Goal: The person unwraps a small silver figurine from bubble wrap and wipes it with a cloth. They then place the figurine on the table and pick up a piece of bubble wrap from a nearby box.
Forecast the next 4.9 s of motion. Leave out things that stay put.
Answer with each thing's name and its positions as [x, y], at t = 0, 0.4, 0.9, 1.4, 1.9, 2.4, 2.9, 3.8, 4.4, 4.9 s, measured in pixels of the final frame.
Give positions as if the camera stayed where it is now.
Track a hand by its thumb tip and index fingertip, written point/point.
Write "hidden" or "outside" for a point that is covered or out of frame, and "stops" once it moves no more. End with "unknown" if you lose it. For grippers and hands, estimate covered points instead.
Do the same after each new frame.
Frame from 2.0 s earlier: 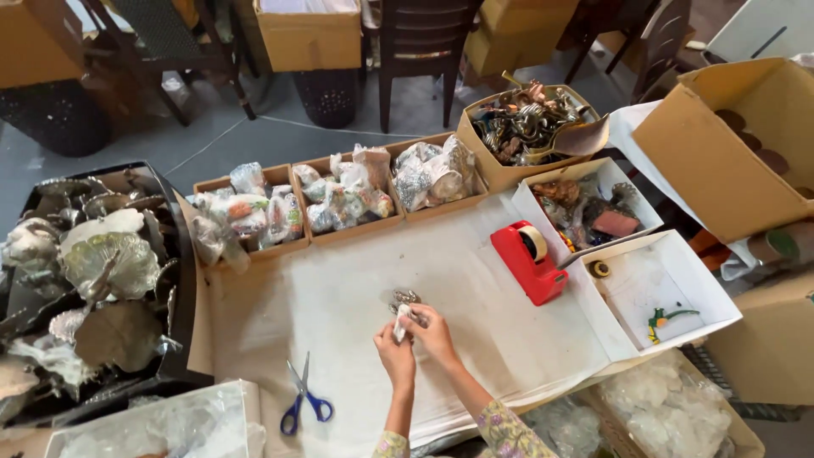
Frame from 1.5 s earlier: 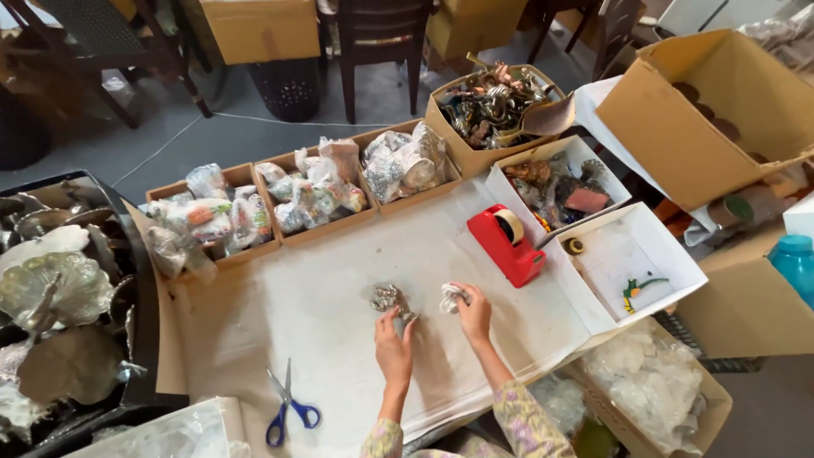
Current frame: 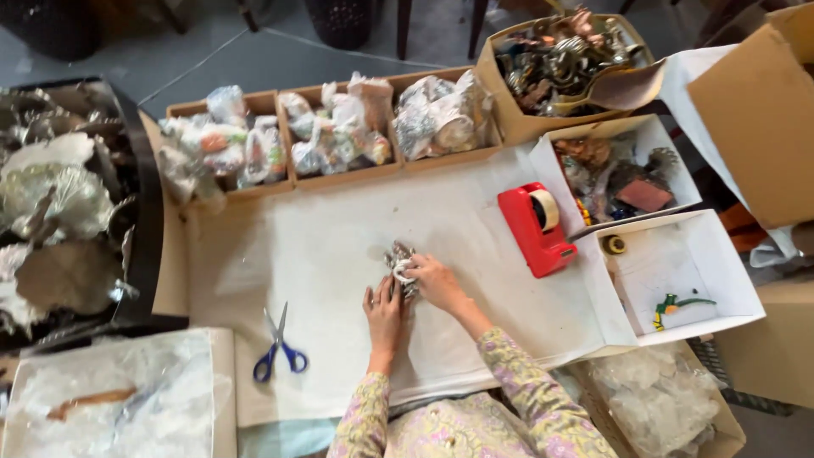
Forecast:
small white wiping cloth: [403, 270] [403, 254] [415, 273] [419, 271] [411, 268] [410, 269] [431, 259] [406, 250] [410, 252] [427, 261]
right hand: [421, 281]/[403, 275] [419, 258]/[404, 249] [431, 271]/[422, 270] [422, 275]/[429, 269] [421, 270]/[414, 266] [420, 272]/[413, 268] [436, 266]/[433, 264] [418, 254]/[408, 245] [427, 255]/[416, 248] [434, 259]/[425, 254]

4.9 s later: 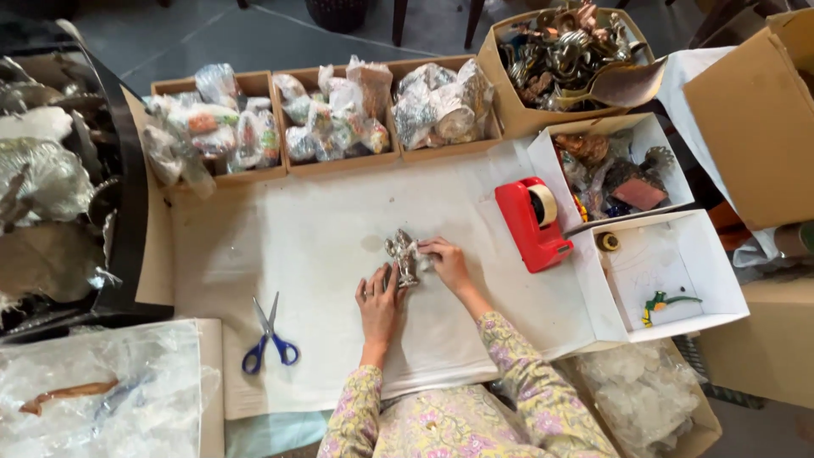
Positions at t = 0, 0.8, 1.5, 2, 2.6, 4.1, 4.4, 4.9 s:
small white wiping cloth: [421, 253] [408, 250] [399, 245] [405, 272] [433, 272] [392, 259] [396, 256] [407, 265]
left hand: [407, 289]/[393, 265] [407, 294]/[396, 272] [397, 283]/[375, 262] [395, 281]/[375, 258] [394, 278]/[375, 259] [390, 277]/[376, 256] [388, 279]/[375, 255] [394, 275]/[376, 253]
right hand: [429, 252]/[419, 246] [423, 257]/[408, 252] [414, 255]/[404, 244] [412, 281]/[401, 273] [434, 285]/[427, 273] [405, 273]/[392, 264] [408, 267]/[397, 262] [419, 277]/[410, 270]

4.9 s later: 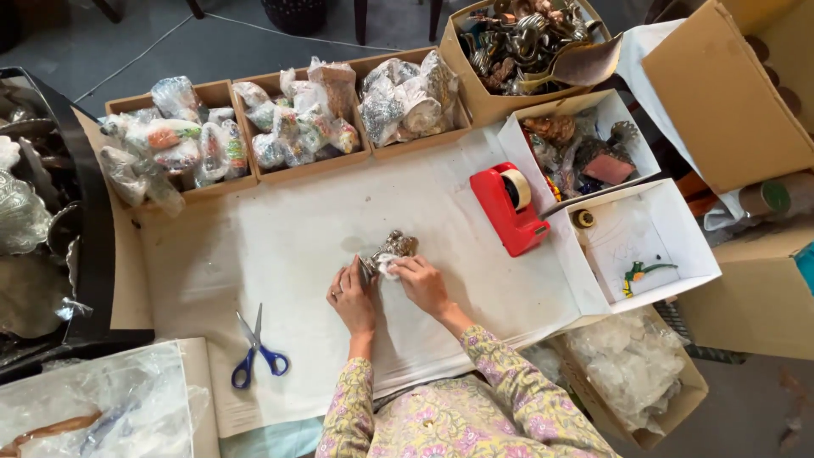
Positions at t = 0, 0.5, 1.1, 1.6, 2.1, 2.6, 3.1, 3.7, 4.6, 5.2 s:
small white wiping cloth: [388, 265] [387, 249] [389, 255] [388, 254] [465, 187] [421, 239] [408, 272] [419, 280] [416, 292] [396, 238]
left hand: [376, 276]/[355, 256] [312, 271]/[310, 270] [355, 270]/[348, 268] [316, 264]/[322, 258] [266, 301]/[270, 309] [348, 259]/[343, 241] [363, 256]/[362, 249] [89, 433]/[86, 433] [390, 269]/[362, 240] [380, 269]/[355, 247]
right hand: [401, 275]/[391, 269] [396, 261]/[388, 253] [401, 266]/[388, 258] [400, 266]/[387, 257] [457, 185]/[467, 176] [411, 220]/[395, 216] [381, 246]/[375, 257] [407, 255]/[395, 261] [405, 268]/[401, 270] [393, 234]/[397, 220]

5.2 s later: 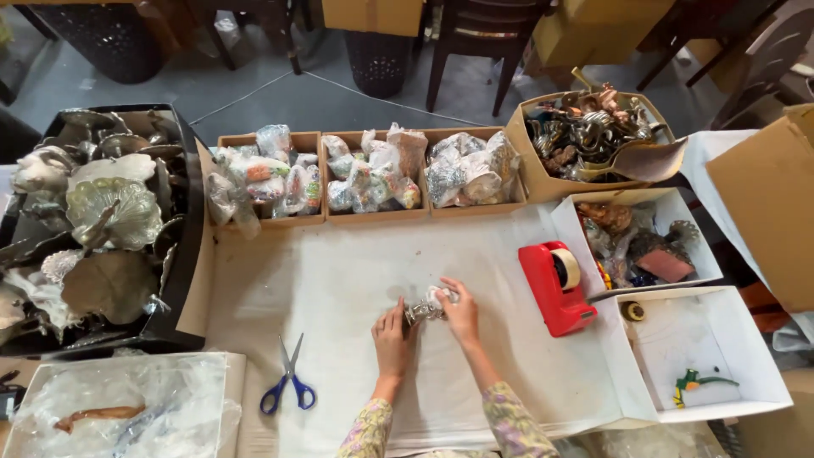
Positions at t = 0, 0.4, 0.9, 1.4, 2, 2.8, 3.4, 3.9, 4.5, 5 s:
small white wiping cloth: [440, 296] [417, 316] [414, 307] [417, 308] [422, 304] [459, 294] [456, 287] [454, 289] stops
right hand: [438, 292]/[443, 279] [424, 329]/[417, 316] [417, 312]/[414, 304] [421, 317]/[419, 303] [429, 314]/[422, 304] [463, 294]/[458, 287] [460, 290]/[456, 283] [462, 287]/[455, 281] [459, 299]/[452, 293] [463, 296]/[452, 293]

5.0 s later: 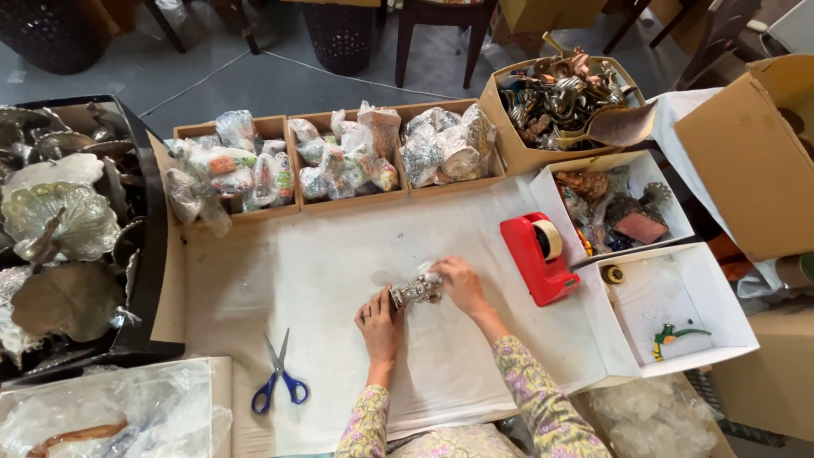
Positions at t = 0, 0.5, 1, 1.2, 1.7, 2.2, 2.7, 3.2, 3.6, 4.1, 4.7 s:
small white wiping cloth: [430, 271] [438, 265] [443, 274] [428, 277] [449, 270] [451, 292] [439, 277] [439, 277] [423, 281] stops
right hand: [444, 273]/[433, 271] [449, 268]/[440, 259] [453, 280]/[447, 273] [439, 287]/[434, 280] [456, 281]/[454, 273] [452, 290]/[450, 285] [446, 288]/[442, 281] [451, 289]/[443, 280] [434, 296]/[423, 284] [437, 294]/[426, 286] [431, 283]/[428, 281]

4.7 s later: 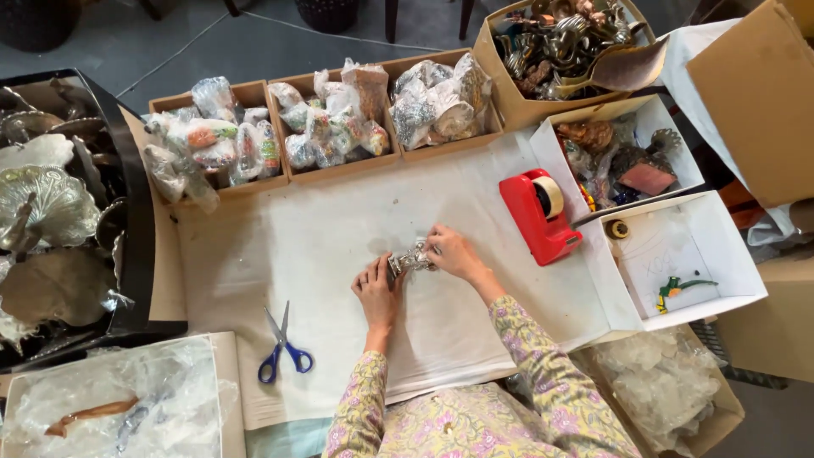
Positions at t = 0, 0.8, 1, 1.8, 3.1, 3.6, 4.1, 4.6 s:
small white wiping cloth: [424, 249] [424, 244] [425, 244] [426, 246] [428, 239] [414, 258] [440, 276] [445, 261]
right hand: [429, 253]/[426, 251] [429, 250]/[426, 243] [426, 249]/[431, 229] [428, 249]/[426, 240] [432, 239]/[428, 233] [423, 261]/[416, 256] [440, 284]/[437, 277] [446, 275]/[444, 270]

